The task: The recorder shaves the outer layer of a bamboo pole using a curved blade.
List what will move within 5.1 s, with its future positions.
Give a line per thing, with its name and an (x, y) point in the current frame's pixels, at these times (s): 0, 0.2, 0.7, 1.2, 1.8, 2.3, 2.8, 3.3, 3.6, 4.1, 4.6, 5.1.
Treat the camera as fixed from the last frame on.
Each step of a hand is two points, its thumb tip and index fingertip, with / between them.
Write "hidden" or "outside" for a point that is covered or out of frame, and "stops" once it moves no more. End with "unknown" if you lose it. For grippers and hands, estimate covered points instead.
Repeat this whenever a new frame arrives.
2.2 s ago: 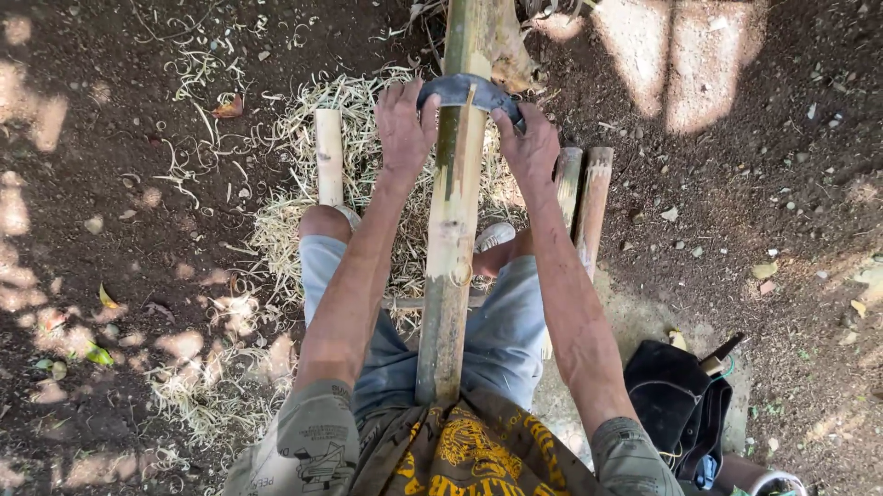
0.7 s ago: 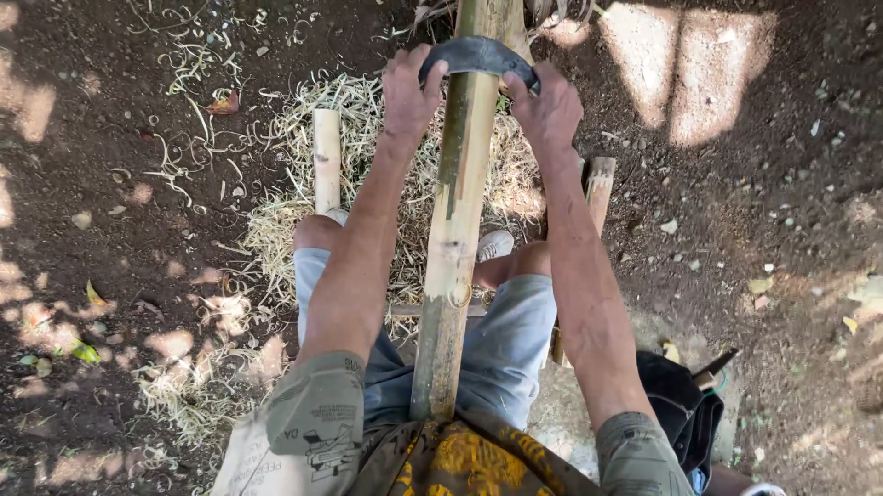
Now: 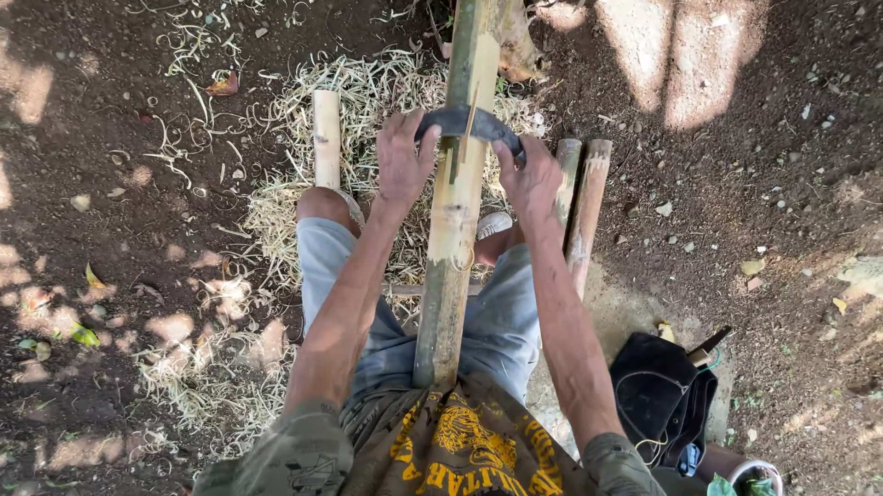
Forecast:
curved sickle blade: (472, 123) (468, 175) (469, 123) (472, 27) (468, 71) (465, 155) (468, 202) (463, 120) (459, 38) (461, 73) (455, 188) (456, 172)
left hand: (435, 129)/(421, 112) (432, 180)/(418, 162) (430, 132)/(422, 133) (437, 36)/(430, 28) (434, 79)/(418, 62) (428, 165)/(410, 146) (425, 214)/(416, 197) (424, 133)/(414, 119) (421, 51)/(412, 39) (423, 85)/(411, 72) (418, 201)/(397, 187) (413, 198)/(401, 178)
right hand: (498, 142)/(517, 157) (496, 194)/(514, 206) (495, 141)/(517, 152) (501, 44)/(518, 52) (496, 94)/(517, 105) (489, 178)/(509, 183) (492, 222)/(516, 227) (492, 141)/(515, 154) (493, 58)/(510, 70) (488, 93)/(510, 99) (484, 206)/(506, 215) (486, 187)/(499, 178)

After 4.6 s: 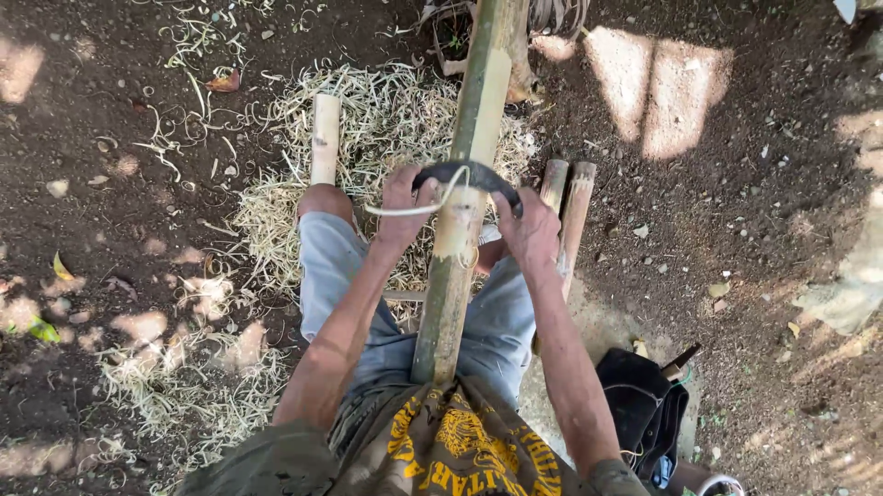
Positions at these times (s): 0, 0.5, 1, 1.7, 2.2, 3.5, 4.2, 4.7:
curved sickle blade: (470, 175) (471, 161) (465, 33) (466, 53) (462, 139) (473, 122) (471, 36) (472, 71)
left hand: (434, 185)/(417, 169) (427, 183)/(416, 163) (433, 42)/(438, 29) (428, 62)/(420, 54) (427, 151)/(419, 142) (429, 135)/(427, 114) (442, 50)/(433, 50) (443, 77)/(432, 81)
right hand: (495, 195)/(515, 205) (498, 176)/(510, 170) (501, 49)/(515, 60) (496, 68)/(514, 76) (488, 157)/(508, 162) (503, 144)/(522, 155) (500, 53)/(518, 62) (498, 93)/(519, 98)

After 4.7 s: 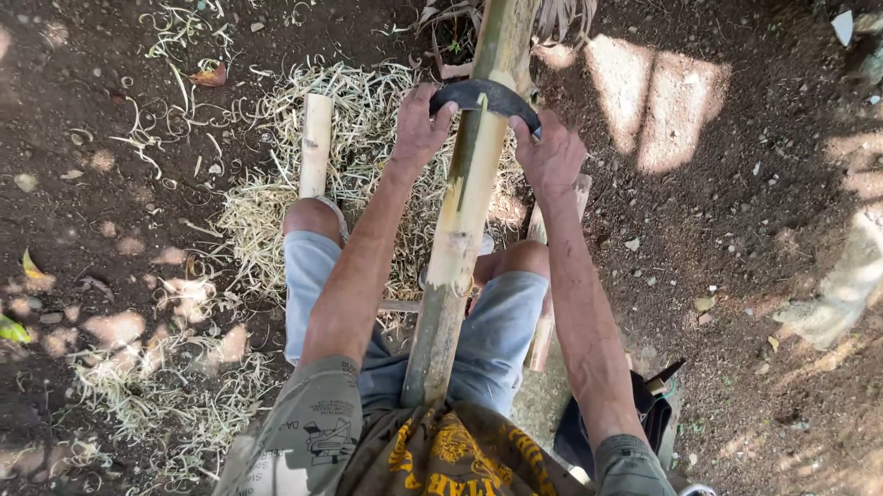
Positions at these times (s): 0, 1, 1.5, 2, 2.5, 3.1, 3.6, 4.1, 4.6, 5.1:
curved sickle blade: (487, 96) (462, 217) (489, 70) (477, 90) (469, 169) (462, 265) (476, 255) (476, 276) (503, 221) (512, 134)
long green bamboo pole: (464, 207) (464, 207) (464, 207) (464, 207) (464, 207) (464, 207) (465, 268) (462, 269) (465, 251) (460, 238)
left hand: (455, 101)/(442, 102) (423, 231)/(408, 225) (454, 79)/(450, 70) (449, 95)/(437, 89) (437, 177)/(425, 167) (406, 296)/(391, 270) (466, 400)/(447, 354) (470, 409)/(432, 364) (474, 373)/(441, 324) (479, 126)/(476, 110)
right hand: (514, 122)/(535, 128) (489, 239)/(509, 246) (518, 95)/(537, 108) (509, 111)/(528, 123) (496, 193)/(518, 201) (485, 284)/(506, 293) (497, 306)/(492, 320) (495, 322)/(487, 334) (518, 269)/(520, 282) (526, 162)/(538, 183)

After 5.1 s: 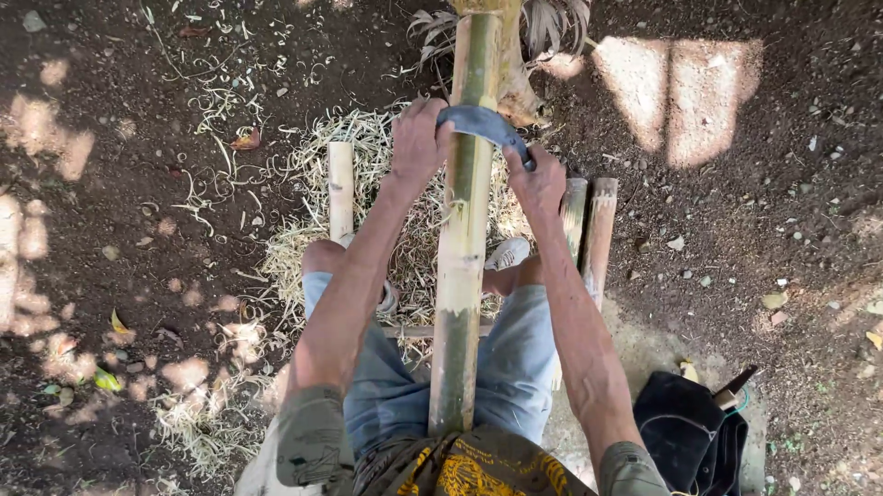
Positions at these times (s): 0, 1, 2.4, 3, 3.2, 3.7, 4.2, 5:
curved sickle blade: (487, 124) (477, 137) (474, 183) (474, 93) (474, 99) (468, 164) (459, 268) (467, 166)
left hand: (451, 121)/(446, 106) (438, 144)/(427, 133) (432, 193)/(428, 189) (440, 105)/(432, 95) (438, 108)/(429, 97) (431, 174)/(423, 162) (415, 280)/(410, 277) (425, 178)/(430, 161)
right hand: (509, 149)/(525, 168) (498, 158)/(520, 171) (498, 204)/(513, 201) (496, 115)/(519, 127) (492, 117)/(516, 129) (490, 182)/(513, 188) (482, 288)/(504, 293) (499, 187)/(515, 189)

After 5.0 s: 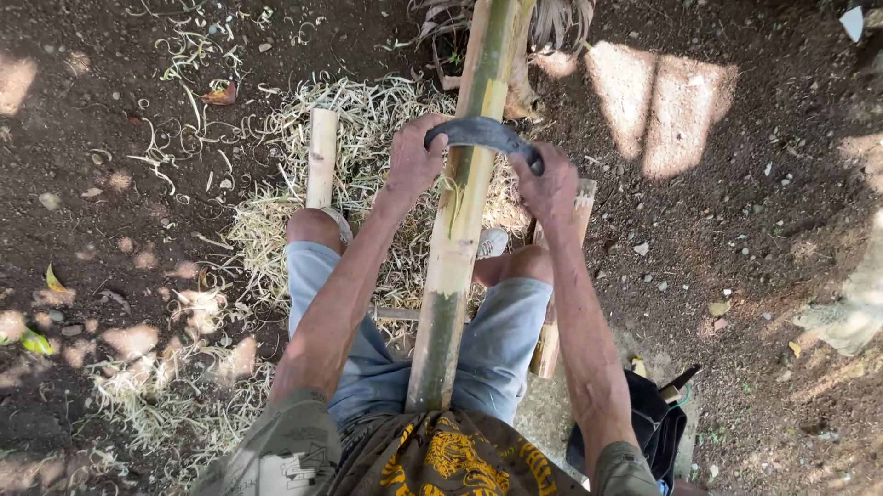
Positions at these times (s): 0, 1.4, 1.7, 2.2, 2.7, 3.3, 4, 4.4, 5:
curved sickle blade: (484, 132) (487, 51) (487, 57) (482, 118) (466, 242) (542, 221) (547, 197) (555, 151) (565, 133)
long green bamboo pole: (459, 212) (459, 212) (459, 212) (459, 212) (459, 212) (464, 234) (469, 224) (464, 207) (464, 207)
left hand: (444, 139)/(450, 123) (446, 63)/(443, 63) (451, 68)/(443, 58) (443, 122)/(437, 112) (417, 256)/(409, 244) (476, 354)/(461, 319) (486, 323)/(439, 271) (464, 222)/(464, 215) (526, 262)/(535, 244)
right hand: (513, 157)/(527, 161) (520, 79)/(533, 97) (517, 87)/(536, 106) (513, 145)/(529, 162) (499, 266)/(514, 281) (542, 286)/(529, 302) (549, 262)/(535, 277) (555, 218)/(538, 235) (575, 194)/(561, 219)

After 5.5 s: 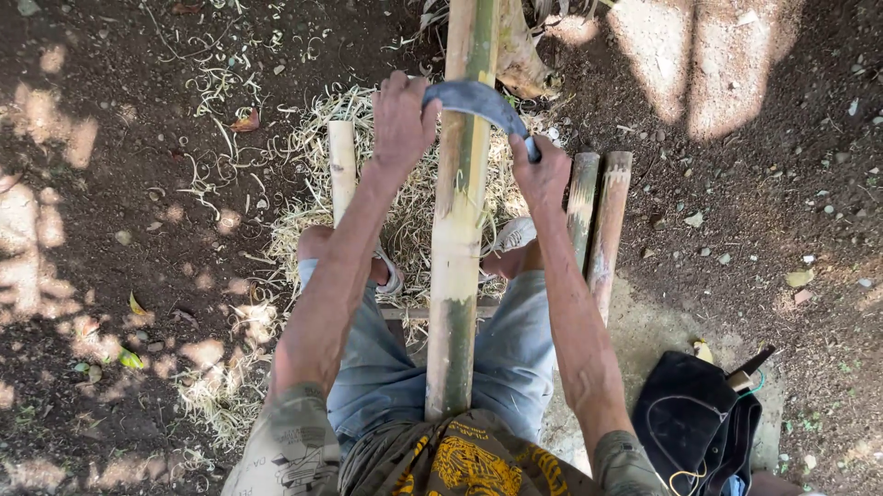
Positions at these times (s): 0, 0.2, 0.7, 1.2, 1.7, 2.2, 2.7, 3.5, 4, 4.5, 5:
curved sickle blade: (484, 101) (481, 55) (472, 53) (470, 115) (466, 221) (462, 143) (465, 69) (456, 169) (445, 219) (452, 70) (448, 68)
left hand: (434, 100)/(426, 90) (428, 59)/(425, 49) (430, 55)/(417, 42) (426, 120)/(412, 107) (419, 233)/(405, 221) (419, 150)/(399, 137) (423, 81)/(408, 70) (412, 177)/(395, 164) (400, 230)/(391, 231) (411, 82)/(400, 83) (409, 86)/(394, 72)
right hand: (517, 136)/(527, 153) (512, 85)/(521, 98) (500, 79)/(513, 94) (498, 142)/(510, 152) (497, 239)/(510, 244) (500, 166)/(511, 177) (492, 96)/(516, 111) (487, 193)/(503, 206) (481, 240)/(502, 249) (488, 92)/(509, 107) (484, 98)/(505, 109)

